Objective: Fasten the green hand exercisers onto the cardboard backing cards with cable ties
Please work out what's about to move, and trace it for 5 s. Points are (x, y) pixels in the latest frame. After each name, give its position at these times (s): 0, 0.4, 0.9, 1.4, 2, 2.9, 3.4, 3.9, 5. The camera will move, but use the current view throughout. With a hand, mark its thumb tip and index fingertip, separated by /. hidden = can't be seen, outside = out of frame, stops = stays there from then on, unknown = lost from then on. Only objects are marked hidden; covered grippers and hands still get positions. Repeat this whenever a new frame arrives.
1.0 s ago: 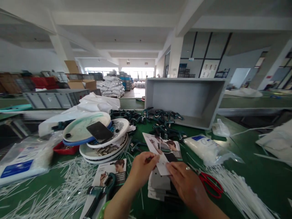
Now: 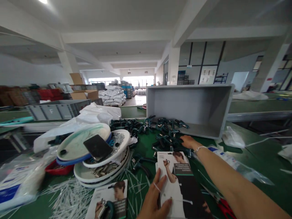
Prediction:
printed cardboard backing card: (177, 184) (181, 192) (179, 197) stops
green hand exerciser: (180, 141) (184, 139) (181, 188) (179, 188) (180, 193) (180, 193) (180, 194) (180, 187) (171, 180)
white cable tie: (157, 187) (158, 189) (169, 179) (178, 170) (179, 175) (179, 175) (181, 173) (180, 175) hidden
white cable tie: (183, 201) (184, 205) (168, 205) (168, 205) (168, 205) (168, 205) (168, 205) (168, 205) (164, 186)
left hand: (168, 202)/(166, 177) (168, 203)/(167, 179) (159, 192)/(157, 169) (179, 164)/(179, 163) (178, 174)/(181, 175) (175, 176)/(181, 176) (180, 174)/(181, 174) (164, 180)/(159, 169) (160, 188)/(164, 187)
right hand: (180, 141)/(180, 139) (182, 141)/(186, 138) (195, 211)/(184, 181) (185, 188)/(180, 189) (180, 179)/(182, 188) (179, 178)/(182, 186) (181, 177)/(178, 176) (184, 178)/(180, 177) (168, 184)/(166, 181)

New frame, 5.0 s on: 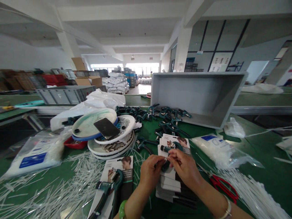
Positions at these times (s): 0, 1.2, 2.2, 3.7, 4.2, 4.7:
printed cardboard backing card: (176, 165) (176, 165) (176, 165) (182, 163) (183, 165) (186, 166)
green hand exerciser: (172, 155) (171, 154) (173, 155) (179, 155) (179, 157) (184, 155)
red-handled scissors: (220, 184) (220, 184) (220, 184) (220, 184) (220, 183) (240, 191)
white cable tie: (167, 159) (166, 157) (168, 160) (177, 167) (186, 174) (186, 174)
left hand: (163, 160)/(166, 159) (161, 160)/(165, 158) (167, 161)/(169, 163) (170, 159)/(167, 161) (171, 161)/(167, 161) (181, 156)/(183, 157)
right hand: (170, 157)/(168, 155) (171, 159)/(167, 152) (170, 162)/(169, 162) (187, 172)/(183, 173) (234, 194)/(220, 181) (240, 196)/(223, 176)

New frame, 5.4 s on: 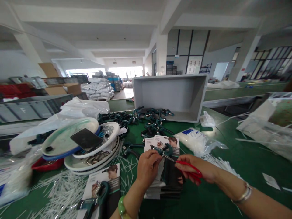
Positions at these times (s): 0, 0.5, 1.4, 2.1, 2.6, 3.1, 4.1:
printed cardboard backing card: (164, 165) (165, 168) (169, 171) (170, 171) (170, 173) (171, 172) (164, 171)
green hand exerciser: (165, 156) (166, 159) (170, 162) (171, 162) (172, 163) (173, 164) (164, 164)
red-handled scissors: (185, 168) (184, 167) (196, 171) (192, 170) (191, 176) (192, 177) (174, 170)
left hand: (159, 158)/(162, 158) (160, 162)/(164, 164) (162, 164)/(165, 166) (161, 161)/(163, 163) (162, 166)/(165, 169) (160, 159)/(161, 161) (154, 162)/(150, 166)
right hand: (175, 164)/(178, 168) (178, 159)/(181, 168) (185, 167)/(192, 174) (183, 168)/(190, 174) (181, 169)/(189, 180) (181, 178)/(185, 178) (168, 186)/(168, 171)

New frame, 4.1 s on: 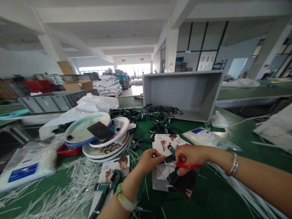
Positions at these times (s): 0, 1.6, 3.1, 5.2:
printed cardboard backing card: (175, 166) (108, 179) stops
green hand exerciser: (174, 159) (100, 186) stops
red-handled scissors: (185, 165) (209, 157) stops
right hand: (181, 178)/(179, 166) (232, 174)/(232, 173) (192, 138)/(191, 142) (170, 144)/(166, 146)

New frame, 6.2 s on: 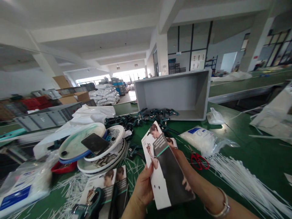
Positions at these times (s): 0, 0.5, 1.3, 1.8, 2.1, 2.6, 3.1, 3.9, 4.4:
printed cardboard backing card: (165, 165) (171, 163) (164, 164) (164, 161) (164, 160) (163, 161) (157, 161) stops
white cable tie: (154, 165) (157, 169) (164, 160) (158, 154) (157, 152) (156, 155) (152, 153) (154, 149) (152, 148)
white cable tie: hidden hidden hidden hidden (217, 162) (199, 172) (169, 162) (172, 163) (167, 167)
left hand: (154, 164)/(156, 162) (159, 166)/(157, 154) (158, 158)/(156, 152) unknown

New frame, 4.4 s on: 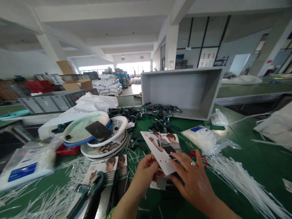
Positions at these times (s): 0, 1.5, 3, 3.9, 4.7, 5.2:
printed cardboard backing card: (162, 151) (163, 143) (159, 153) (164, 154) (166, 155) (167, 156)
green hand exerciser: hidden hidden (155, 125) (163, 108) (167, 152) (167, 151)
white cable tie: (159, 140) hidden (151, 155) (151, 154) (162, 148) (169, 145)
white cable tie: (172, 159) (173, 153) (171, 166) (170, 164) (167, 164) (167, 164)
left hand: (162, 160)/(161, 161) (171, 155)/(171, 158) (159, 162)/(157, 152) (156, 160)/(158, 151) (147, 146)/(150, 142) (170, 141)/(171, 141)
right hand: (174, 174)/(169, 161) (177, 159)/(173, 152) (152, 125)/(153, 123) (171, 106)/(167, 106) (177, 160)/(176, 154) (171, 150)/(169, 153)

